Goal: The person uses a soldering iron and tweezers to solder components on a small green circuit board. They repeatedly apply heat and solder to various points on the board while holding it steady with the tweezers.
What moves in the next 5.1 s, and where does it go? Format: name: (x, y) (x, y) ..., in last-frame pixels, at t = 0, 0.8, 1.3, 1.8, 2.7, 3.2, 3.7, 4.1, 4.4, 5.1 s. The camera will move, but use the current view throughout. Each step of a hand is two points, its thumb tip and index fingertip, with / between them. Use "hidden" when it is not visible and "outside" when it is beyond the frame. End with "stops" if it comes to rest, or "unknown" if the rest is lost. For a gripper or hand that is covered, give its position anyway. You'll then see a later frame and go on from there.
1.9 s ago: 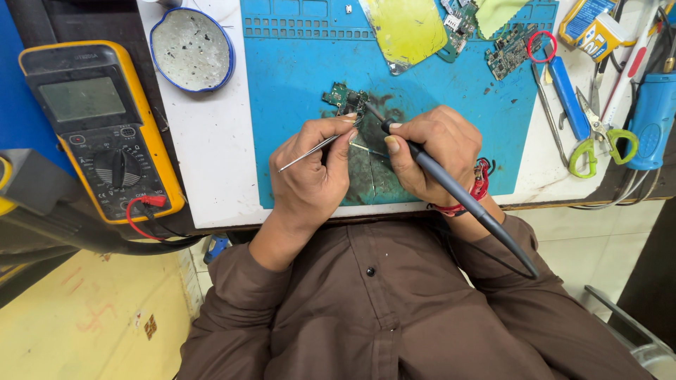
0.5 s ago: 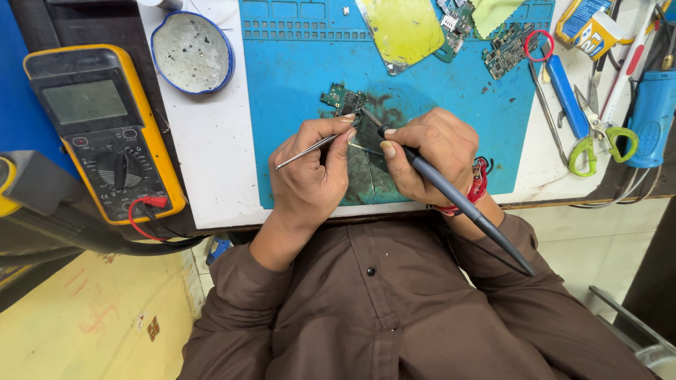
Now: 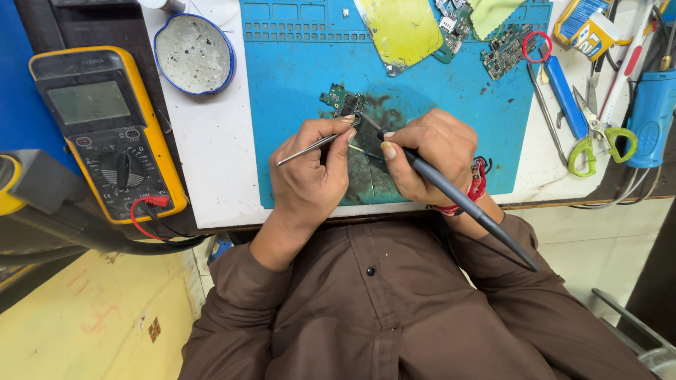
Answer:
soldering iron: (435, 178) (440, 152) (432, 160) (434, 154) (419, 146) (417, 154) (419, 156) (412, 143) (431, 152) (444, 156)
metal tweezers: (313, 147) outside outside hidden hidden (321, 18) (299, 101) (285, 155) (249, 160) (255, 141)
left hand: (351, 129)/(342, 124) (290, 13)/outside (264, 18)/(251, 12) outside unknown
right hand: (386, 139)/(395, 137) (390, 115)/(401, 104) (384, 124)/(394, 112) (388, 119)/(398, 106) (382, 114)/(388, 93) (377, 124)/(384, 103) (380, 124)/(389, 100) (382, 120)/(401, 91) (382, 127)/(394, 98) (384, 135)/(394, 113)

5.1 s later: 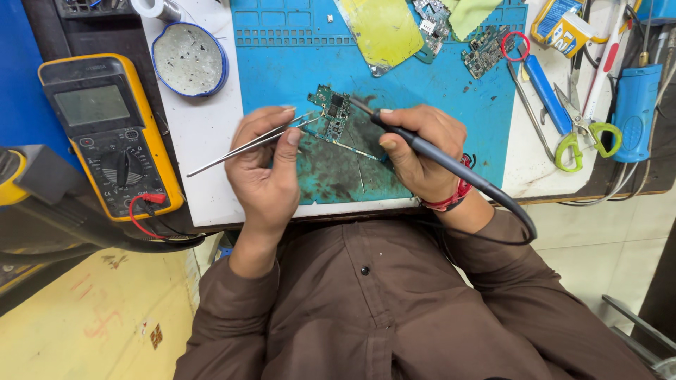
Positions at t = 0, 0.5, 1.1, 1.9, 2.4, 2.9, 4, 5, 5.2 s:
soldering iron: (435, 155) (434, 165) (430, 162) (371, 146) (365, 143) (412, 160) (429, 172) stops
metal tweezers: (254, 145) (278, 141) (286, 143) (286, 137) (283, 133) (280, 135) (290, 139) stops
left hand: (297, 132)/(291, 116) (320, 128)/(315, 122) (325, 129)/(320, 125) (324, 125)/(318, 122) (322, 122)/(315, 119) (321, 125)/(311, 118) (328, 129)/(322, 126) stops
right hand: (377, 136)/(386, 116) (385, 138)/(393, 139) (383, 132)/(389, 133) (367, 136)/(345, 106) (344, 131)/(347, 100) (369, 136)/(386, 118) (379, 142)/(388, 144) stops

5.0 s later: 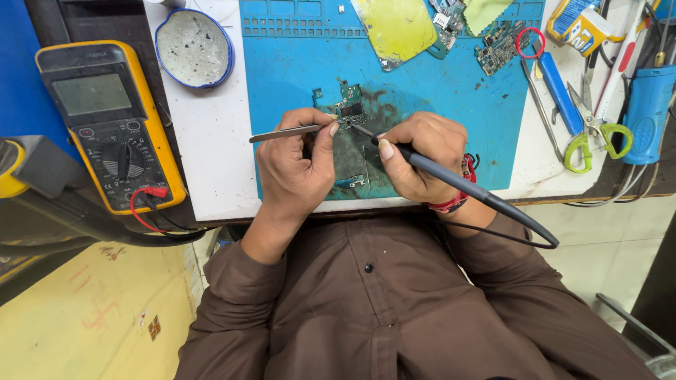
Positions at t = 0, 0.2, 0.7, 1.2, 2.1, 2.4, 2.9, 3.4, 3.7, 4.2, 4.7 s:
soldering iron: (436, 171) (438, 171) (443, 162) (443, 161) (376, 143) (370, 138) (373, 142) (435, 151) (446, 178) (440, 178) (429, 182)
metal tweezers: (294, 132) (294, 131) (304, 135) (304, 134) (281, 140) (260, 147) (260, 143) (278, 145) (284, 136) (285, 129) (288, 128)
small green circuit board: (348, 112) (348, 111) (348, 111) (347, 110) (338, 113) (332, 113) (339, 109) stops
left hand: (333, 122)/(327, 119) (333, 123)/(327, 120) (341, 126)/(334, 121) (340, 125)/(333, 120) (324, 126)/(310, 118) (304, 127)/(285, 120) (305, 126)/(284, 117) (323, 124)/(314, 122) (324, 123)/(320, 123) stops
right hand: (382, 140)/(392, 142) (385, 140)/(394, 142) (393, 129)/(402, 135) (393, 128)/(400, 133) (358, 128)/(351, 96) (356, 125)/(348, 90) (345, 134)/(358, 93) (395, 117)/(406, 103) (397, 140)/(405, 141) (387, 145)/(397, 147) (377, 152)/(384, 148)

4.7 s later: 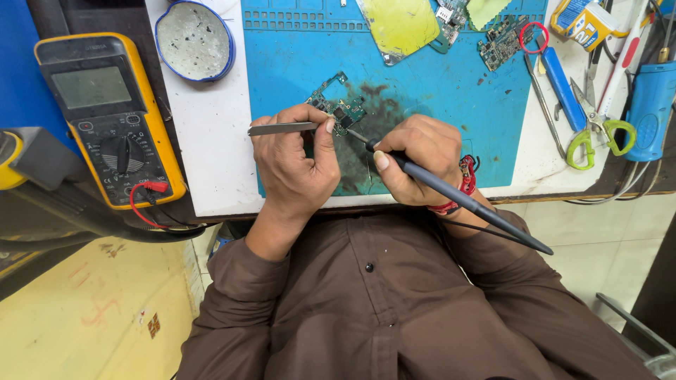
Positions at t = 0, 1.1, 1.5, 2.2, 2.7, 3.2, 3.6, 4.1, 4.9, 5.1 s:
soldering iron: (431, 182) (427, 186) (421, 189) (420, 188) (423, 161) (427, 189) (425, 190) (426, 190) (430, 182) (429, 177)
metal tweezers: (289, 128) (290, 129) (291, 129) (291, 130) (296, 138) (300, 135) (299, 135) (299, 135) (299, 127) (324, 36)
left hand: (328, 122)/(322, 123) (329, 123)/(323, 124) (329, 123)/(323, 124) (330, 123)/(323, 125) (335, 126)/(330, 129) (336, 126)/(331, 128) (337, 126)/(330, 128) (336, 126)/(331, 127) (329, 113)/(323, 103) (295, 58)/(285, 19)
right hand: (379, 151)/(386, 148) (374, 155)/(380, 151) (373, 159)/(379, 154) (373, 159)/(379, 153) (384, 141)/(400, 123) (380, 156)/(389, 155) (379, 156)/(387, 155) (381, 154)/(390, 154) (386, 141)/(394, 141) (384, 136)/(390, 135)

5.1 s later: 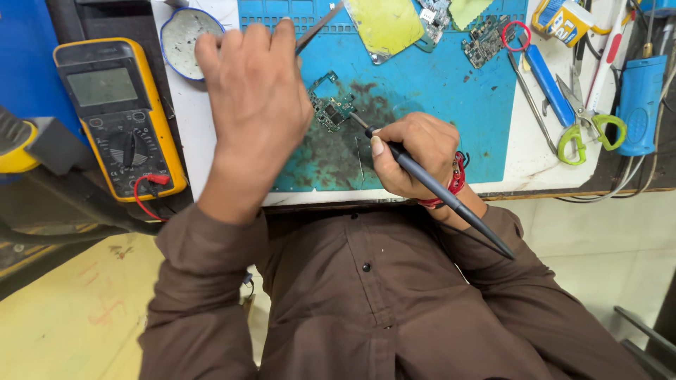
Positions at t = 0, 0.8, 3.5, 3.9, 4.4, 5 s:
soldering iron: (423, 176) (416, 174) (418, 171) (436, 165) (430, 174) (428, 175)
metal tweezers: (312, 34) (291, 49) stops
left hand: (293, 63)/(283, 27) (297, 35)/outside (265, 33)/(254, 12) (341, 136)/(327, 118) (350, 143)/(336, 121) (351, 142)/(339, 119)
right hand: (378, 137)/(384, 135) (372, 137)/(378, 136) (378, 130)/(390, 122) (391, 132)/(395, 128) (382, 144)/(390, 142) (382, 144)/(391, 142)

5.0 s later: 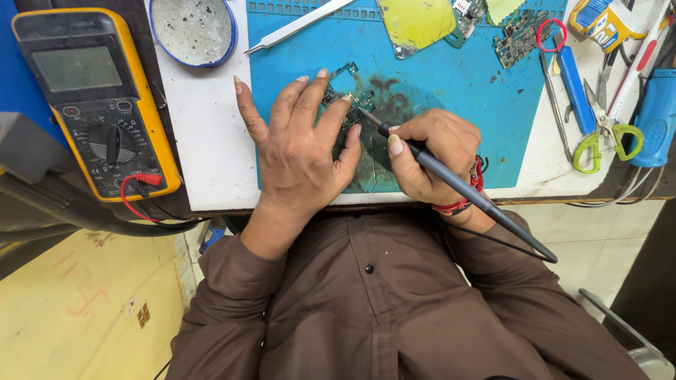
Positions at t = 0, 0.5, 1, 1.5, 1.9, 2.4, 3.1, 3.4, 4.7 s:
soldering iron: (439, 170) (439, 171) (438, 171) (435, 170) (431, 168) (429, 168) (427, 164) (451, 141) (428, 188)
small green circuit board: (346, 101) (348, 102) (348, 101) (348, 100) (348, 100) (348, 99) (349, 100) (355, 113) (348, 106)
left hand: (357, 129)/(345, 103) (357, 129)/(345, 104) (356, 127)/(344, 105) (355, 128)/(343, 103) (356, 128)/(344, 103) (355, 127)/(343, 102) (354, 125)/(341, 96) (343, 134)/(352, 100) (350, 146)/(340, 130)
right hand: (392, 134)/(403, 133) (393, 133)/(403, 134) (392, 133)/(402, 134) (392, 131)/(400, 133) (389, 132)/(398, 131) (388, 132)/(396, 131) (387, 127)/(395, 120) (410, 108)/(432, 90) (383, 151)/(394, 150)

